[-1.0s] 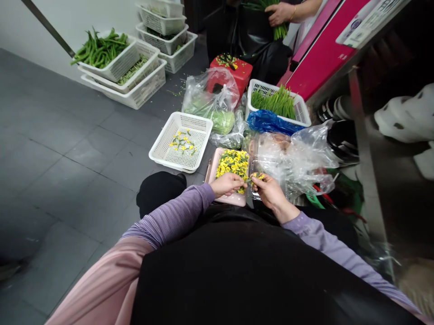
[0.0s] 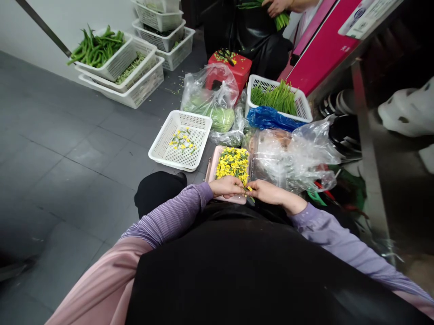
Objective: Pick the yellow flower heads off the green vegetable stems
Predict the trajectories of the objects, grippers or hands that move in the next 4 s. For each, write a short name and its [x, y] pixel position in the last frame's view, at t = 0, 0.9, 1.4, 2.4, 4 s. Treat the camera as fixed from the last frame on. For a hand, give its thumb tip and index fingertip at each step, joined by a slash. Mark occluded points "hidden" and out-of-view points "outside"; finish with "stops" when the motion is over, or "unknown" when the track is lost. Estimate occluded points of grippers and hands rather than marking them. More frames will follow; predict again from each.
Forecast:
small bunch of yellow flower heads: [249, 189] [255, 172] [253, 174] [245, 180] hidden
left hand: [248, 193]/[244, 194] [231, 176]/[231, 175] [233, 176]/[231, 176] [234, 180]/[232, 181] [231, 175]/[230, 175]
right hand: [246, 193]/[248, 197] [247, 175]/[248, 177] [250, 171]/[249, 173] [242, 184]/[243, 182] [236, 174]/[240, 173]

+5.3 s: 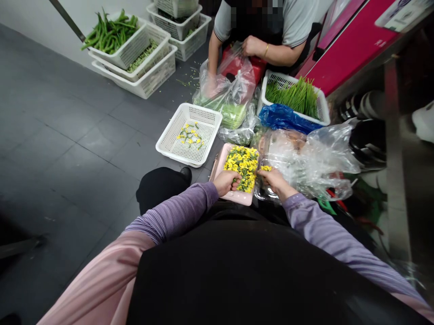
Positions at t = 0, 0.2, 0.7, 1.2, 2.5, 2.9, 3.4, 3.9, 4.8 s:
small bunch of yellow flower heads: [265, 169] [258, 167] [266, 169] [260, 172] [261, 177] [254, 187] [257, 167] [252, 172] [255, 181]
left hand: [242, 177]/[240, 178] [243, 179]/[241, 179] [247, 181]/[245, 182] [250, 177]/[249, 178] [251, 181]/[248, 182] [248, 190]/[247, 191] [244, 184]/[244, 184] [245, 184]/[244, 183] [245, 184]/[245, 187]
right hand: [257, 173]/[259, 171] [252, 171]/[256, 167] [256, 168]/[259, 171] [250, 173]/[253, 173] [254, 174]/[256, 180] [248, 193]/[247, 193] [253, 171]/[253, 168] [255, 175]/[251, 171] [254, 182]/[249, 180]

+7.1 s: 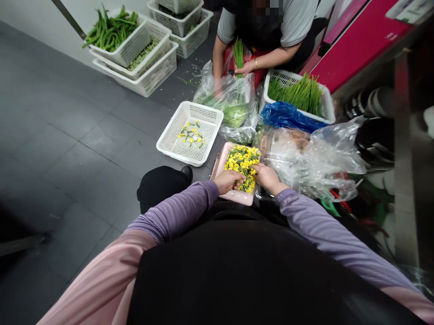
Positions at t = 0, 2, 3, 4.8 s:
small bunch of yellow flower heads: [253, 171] hidden [267, 175] [265, 173]
left hand: [245, 178]/[246, 178] [248, 181]/[247, 182] [247, 185]/[249, 187] [241, 173]/[240, 175]

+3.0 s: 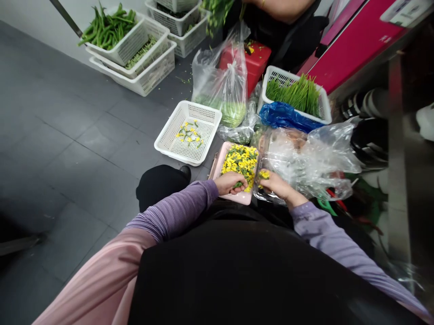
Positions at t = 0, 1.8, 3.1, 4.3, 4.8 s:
small bunch of yellow flower heads: [264, 174] [263, 172] [259, 172] [255, 180] [250, 180]
left hand: [246, 185]/[247, 187] [240, 172]/[238, 174] [241, 176]/[239, 176] [246, 182]/[243, 183] [241, 181]/[240, 181]
right hand: [256, 181]/[255, 178] [256, 175]/[255, 174] [254, 176]/[253, 171] [252, 183]/[245, 179] [248, 182]/[244, 179]

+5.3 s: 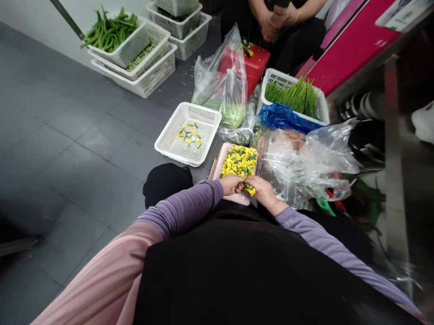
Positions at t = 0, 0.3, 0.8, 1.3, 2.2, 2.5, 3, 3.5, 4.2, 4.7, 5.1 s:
small bunch of yellow flower heads: [250, 189] [265, 178] [258, 175] [262, 173] [266, 176] [262, 175] [257, 177] [255, 191] [264, 174] [259, 178] [250, 184]
left hand: [247, 179]/[244, 181] [246, 183]/[245, 184] [248, 182]/[244, 185] [250, 180]/[247, 184] [250, 184]/[248, 187] [244, 176]/[243, 176] [242, 180]/[241, 179] [252, 180]/[247, 183] [251, 179]/[250, 184] [242, 171]/[240, 174] [242, 173]/[239, 176]
right hand: [249, 187]/[243, 183] [254, 178]/[256, 177] [246, 176]/[250, 177] [252, 171]/[253, 175] [258, 179]/[256, 179] [255, 183]/[252, 177] [251, 180]/[250, 175] [252, 189]/[248, 185] [253, 172]/[254, 172] [248, 180]/[251, 178] [249, 187]/[248, 184]

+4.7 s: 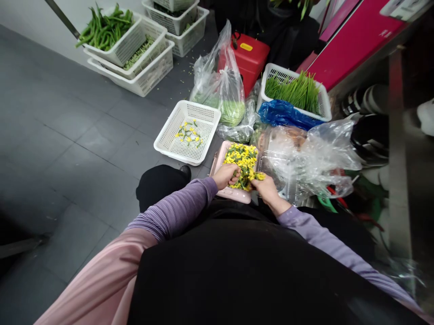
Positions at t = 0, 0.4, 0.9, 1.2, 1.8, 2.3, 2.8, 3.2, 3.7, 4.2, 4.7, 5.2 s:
small bunch of yellow flower heads: [258, 177] [249, 183] [254, 181] [259, 184] [258, 179] [247, 184] [259, 181] [255, 182] [244, 185] [253, 181] [252, 181] [262, 175]
left hand: [241, 170]/[239, 173] [242, 172]/[238, 175] [243, 176]/[238, 178] [249, 183]/[248, 183] [244, 179]/[239, 178] [242, 178]/[243, 178] [247, 181]/[247, 185] [247, 185]/[243, 185] [240, 177]/[240, 176] [246, 180]/[244, 184] [244, 183]/[242, 184] [240, 177]/[238, 177]
right hand: [248, 179]/[251, 176] [249, 186]/[248, 183] [257, 184]/[250, 178] [259, 185]/[250, 180] [256, 182]/[251, 175] [249, 182]/[245, 182] [256, 186]/[250, 181] [255, 186]/[246, 181] [245, 184]/[242, 185] [252, 183]/[245, 178] [251, 184]/[243, 178] [253, 178]/[253, 174]

